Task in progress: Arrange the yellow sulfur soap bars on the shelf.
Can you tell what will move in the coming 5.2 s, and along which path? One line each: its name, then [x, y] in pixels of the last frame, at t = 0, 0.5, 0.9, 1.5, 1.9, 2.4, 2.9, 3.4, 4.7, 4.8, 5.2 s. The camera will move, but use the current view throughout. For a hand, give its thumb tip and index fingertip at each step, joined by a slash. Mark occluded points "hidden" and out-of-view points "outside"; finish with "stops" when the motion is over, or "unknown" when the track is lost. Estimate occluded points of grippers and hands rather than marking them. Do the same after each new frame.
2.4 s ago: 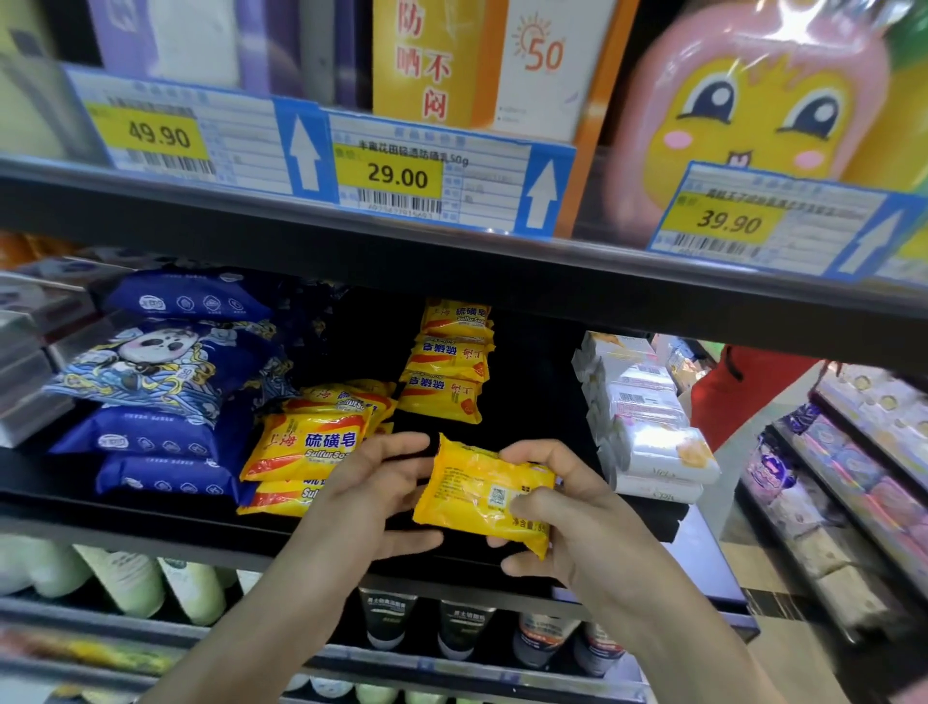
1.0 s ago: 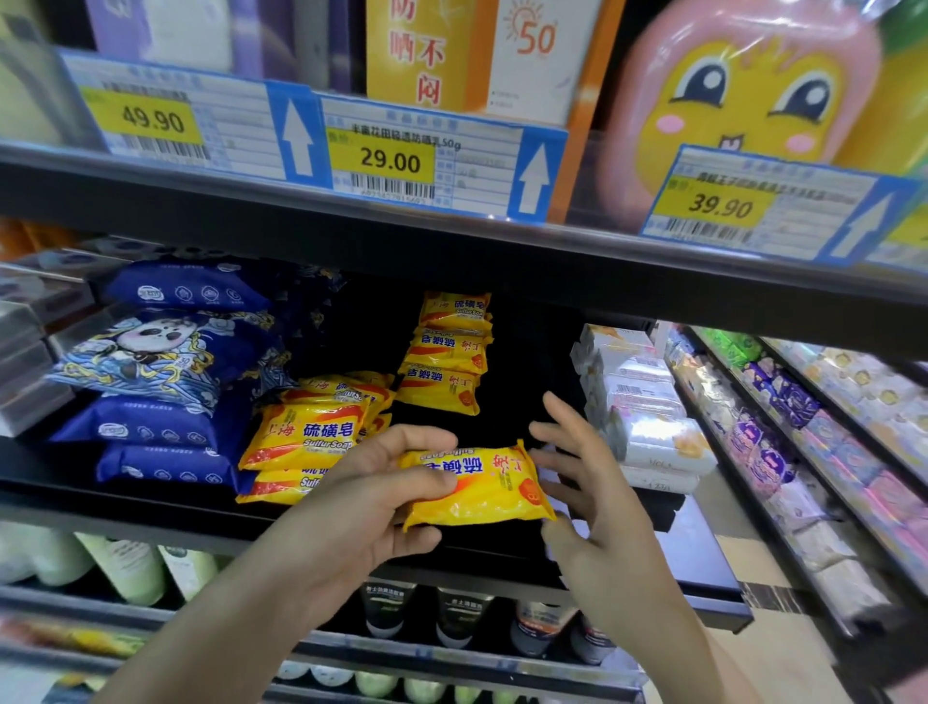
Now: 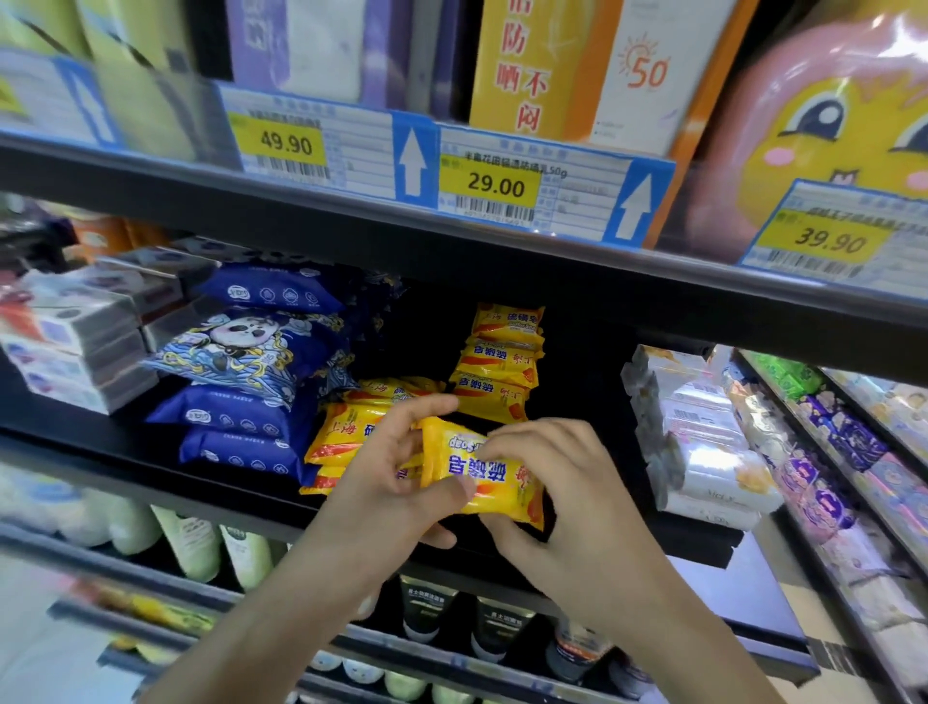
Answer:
yellow sulfur soap bar: [483, 473] [393, 378] [402, 390] stops
yellow sulfur soap bar: [497, 363] [496, 362] [495, 361] [494, 359] [514, 362] [545, 452] [524, 483] [548, 504] [534, 527] [531, 529] [538, 532]
left hand: [474, 478]/[461, 400] [358, 476]/[373, 440] [374, 474]/[398, 441] [400, 481]/[422, 454] [422, 489]/[448, 459] [498, 443]/[487, 421] [521, 488]/[518, 451] [543, 523]/[547, 476] unknown
right hand: [486, 516]/[476, 457] [394, 399]/[389, 357] [400, 367]/[400, 351] [500, 368]/[506, 337] [535, 374]/[548, 344] [556, 486]/[571, 427] [594, 483]/[609, 439] [588, 453]/[538, 481] [554, 554]/[557, 458] [553, 558]/[559, 454] [556, 566]/[576, 453]

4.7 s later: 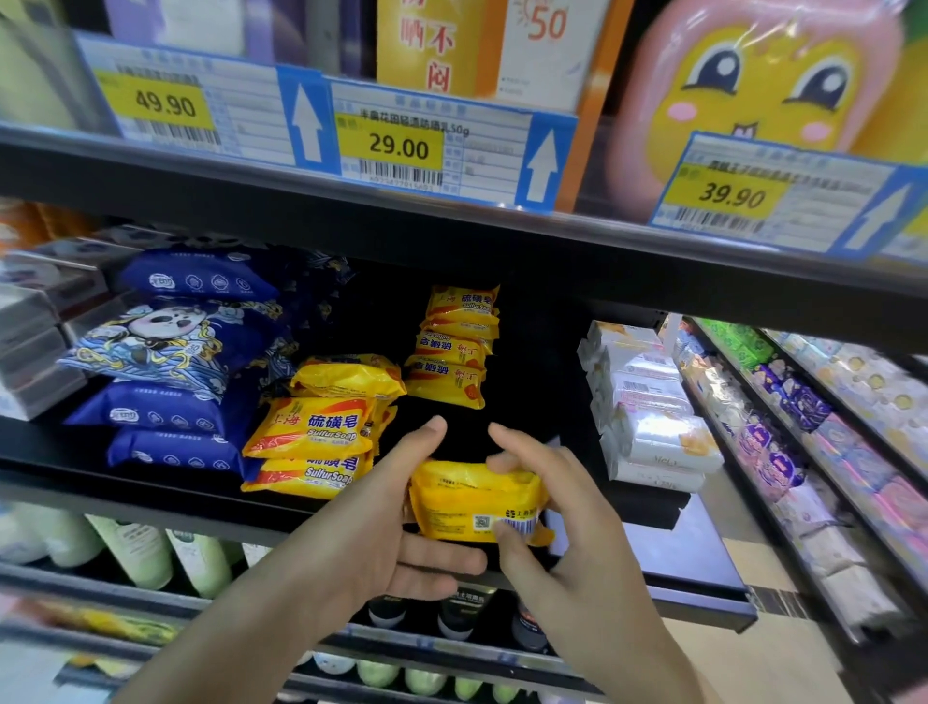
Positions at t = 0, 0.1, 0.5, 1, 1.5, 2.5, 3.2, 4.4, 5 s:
yellow sulfur soap bar: [480, 504] [478, 506] [487, 508] [488, 506] [440, 437] [315, 396] stops
yellow sulfur soap bar: [445, 383] [445, 383] [445, 383] [445, 383] [445, 383] [442, 375] [486, 399] [459, 395] [469, 453]
right hand: [501, 529]/[498, 433] [500, 532]/[499, 429] [503, 540]/[517, 427] [495, 543]/[496, 466] [446, 469]/[440, 408] [426, 369]/[423, 348] [494, 408]/[505, 372] [466, 397]/[474, 364] [490, 481]/[489, 417]

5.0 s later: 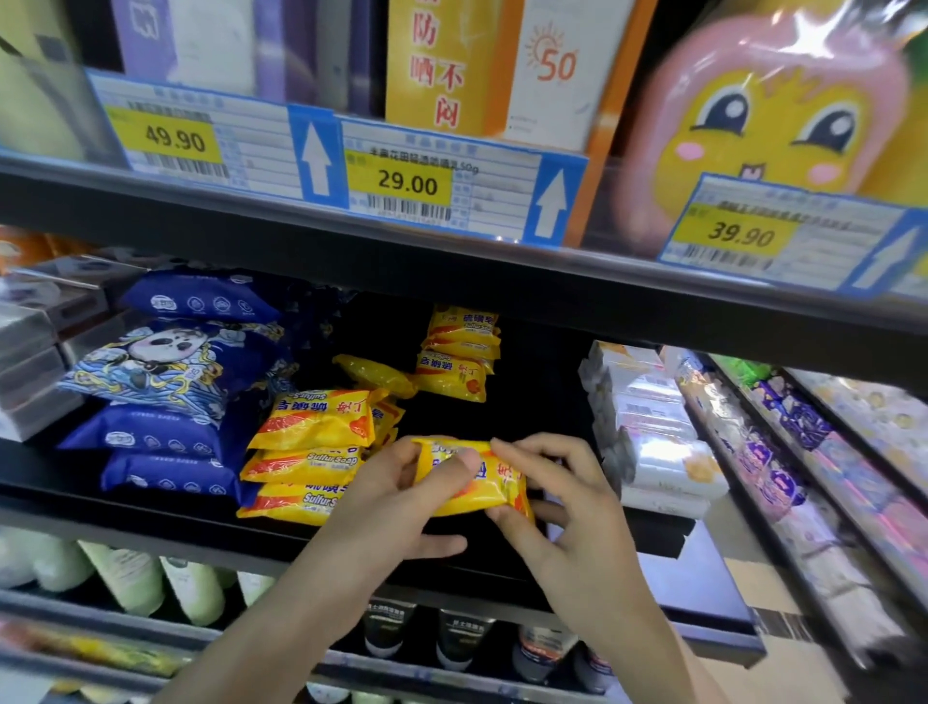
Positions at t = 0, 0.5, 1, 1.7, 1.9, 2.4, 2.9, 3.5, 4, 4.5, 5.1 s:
yellow sulfur soap bar: [470, 478] [485, 478] [488, 481] [479, 485] [476, 493] [473, 488] [476, 500] [484, 498] [485, 501] [462, 499] [376, 352]
left hand: [470, 459]/[470, 440] [482, 480]/[479, 447] [486, 490]/[485, 450] [447, 434]/[455, 434] [475, 455]/[472, 461] [462, 482]/[471, 455] [470, 524]/[472, 468] [420, 501]/[442, 447] [488, 497]/[441, 442] [472, 479]/[465, 464] [451, 510]/[459, 468]
right hand: [492, 509]/[491, 443] [532, 480]/[523, 460] [500, 453]/[487, 458] [494, 495]/[496, 466] [486, 517]/[495, 449] [479, 529]/[537, 419] [537, 462]/[496, 468] [526, 501]/[518, 473] [505, 513]/[535, 435] [472, 546]/[468, 470] [379, 364]/[386, 335]

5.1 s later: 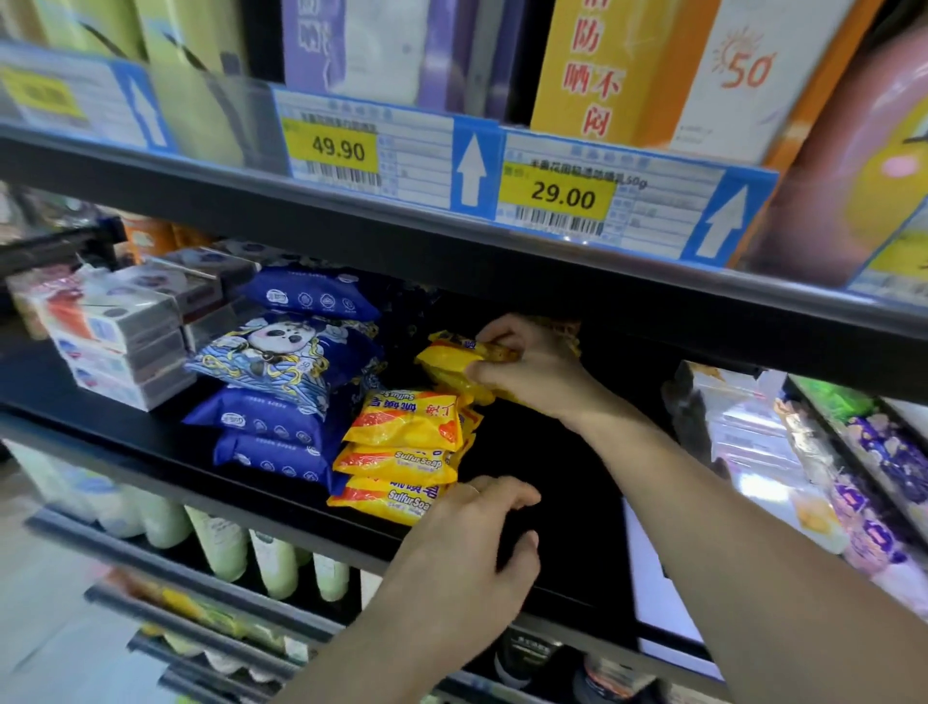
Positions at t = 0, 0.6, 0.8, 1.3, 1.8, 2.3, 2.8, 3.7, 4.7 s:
yellow sulfur soap bar: [464, 357] [432, 381] stops
yellow sulfur soap bar: [549, 337] [540, 338] [536, 339] [541, 339] [588, 491] [581, 515] [602, 537] [569, 536] [573, 527]
left hand: [539, 528]/[547, 484] [559, 529]/[560, 504] [558, 529]/[560, 501] [560, 528]/[561, 500] [574, 474]/[552, 452] [557, 508]/[553, 477] [574, 542]/[583, 494] [557, 523]/[564, 497] [552, 538]/[575, 499]
right hand: [465, 369]/[474, 340] [550, 358]/[556, 344] [541, 359]/[546, 334] [558, 353]/[564, 332] [590, 524]/[597, 475] [643, 528]/[656, 486] [628, 491]/[585, 500] [584, 553]/[581, 513] [610, 497]/[567, 495]

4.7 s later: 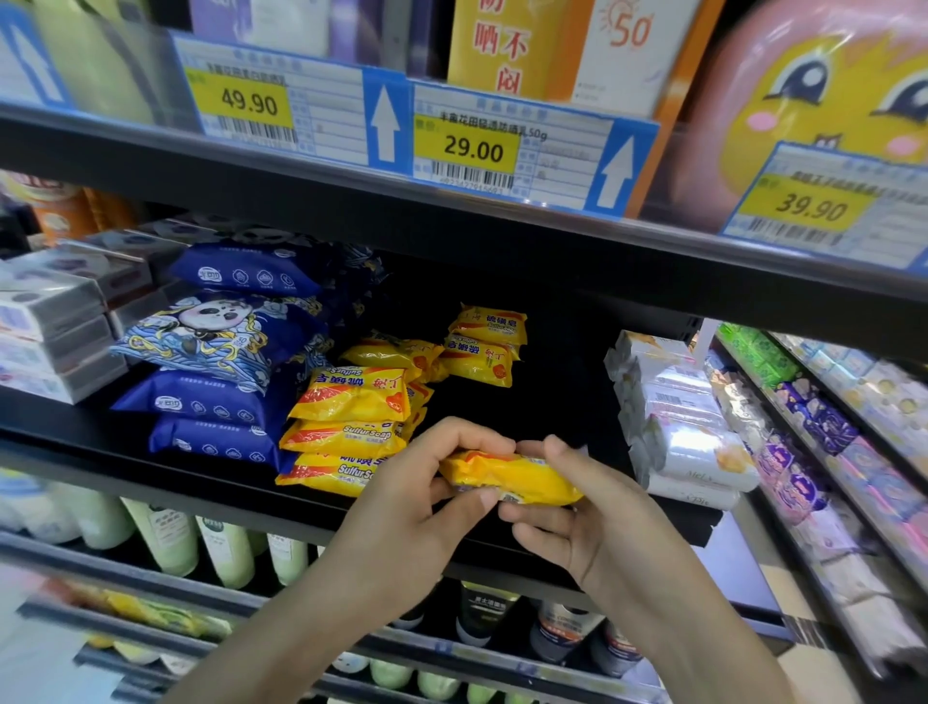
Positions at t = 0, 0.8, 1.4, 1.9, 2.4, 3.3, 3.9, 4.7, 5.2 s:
yellow sulfur soap bar: [512, 478] [518, 479] [499, 489] [454, 336] [375, 349] stops
yellow sulfur soap bar: [490, 327] [490, 327] [490, 327] [490, 327] [490, 327] [476, 325] [521, 377] [536, 464] [530, 477]
left hand: [494, 491]/[513, 453] [491, 507]/[482, 431] [503, 472]/[503, 463] [467, 493]/[489, 465] [500, 486]/[517, 451] [498, 468]/[495, 445] [495, 420]/[481, 400] [502, 470]/[500, 434] [499, 492]/[509, 447]
right hand: [545, 448]/[508, 452] [535, 490]/[560, 419] [490, 541]/[488, 444] [446, 370]/[457, 320] [367, 339]/[373, 329] [493, 320]/[491, 317] [545, 396]/[542, 367] [607, 440]/[568, 444] [564, 439]/[524, 451]

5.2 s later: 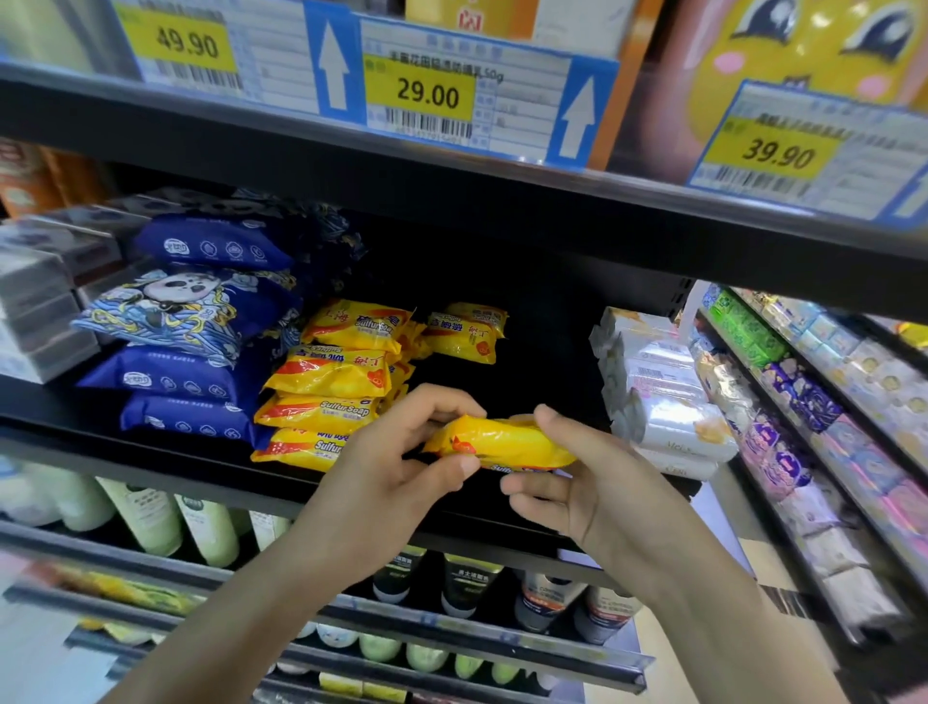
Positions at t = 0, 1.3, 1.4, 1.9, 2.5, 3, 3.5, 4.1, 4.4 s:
yellow sulfur soap bar: [502, 444] [495, 436] [493, 435] [507, 443] [506, 446] [502, 452] [481, 445] [333, 310] [317, 327]
left hand: [474, 462]/[484, 417] [470, 432]/[475, 406] [468, 434]/[472, 405] [486, 452]/[496, 412] [430, 467]/[457, 404] [491, 444]/[484, 430] [469, 430]/[467, 411] [407, 461]/[436, 430] [415, 460]/[444, 426]
right hand: [538, 408]/[500, 422] [522, 458]/[556, 375] [549, 446]/[556, 388] [550, 396]/[508, 434] [538, 449]/[528, 411] [510, 479]/[524, 420] [484, 480]/[482, 417] [357, 334]/[359, 289] [341, 342]/[344, 309]

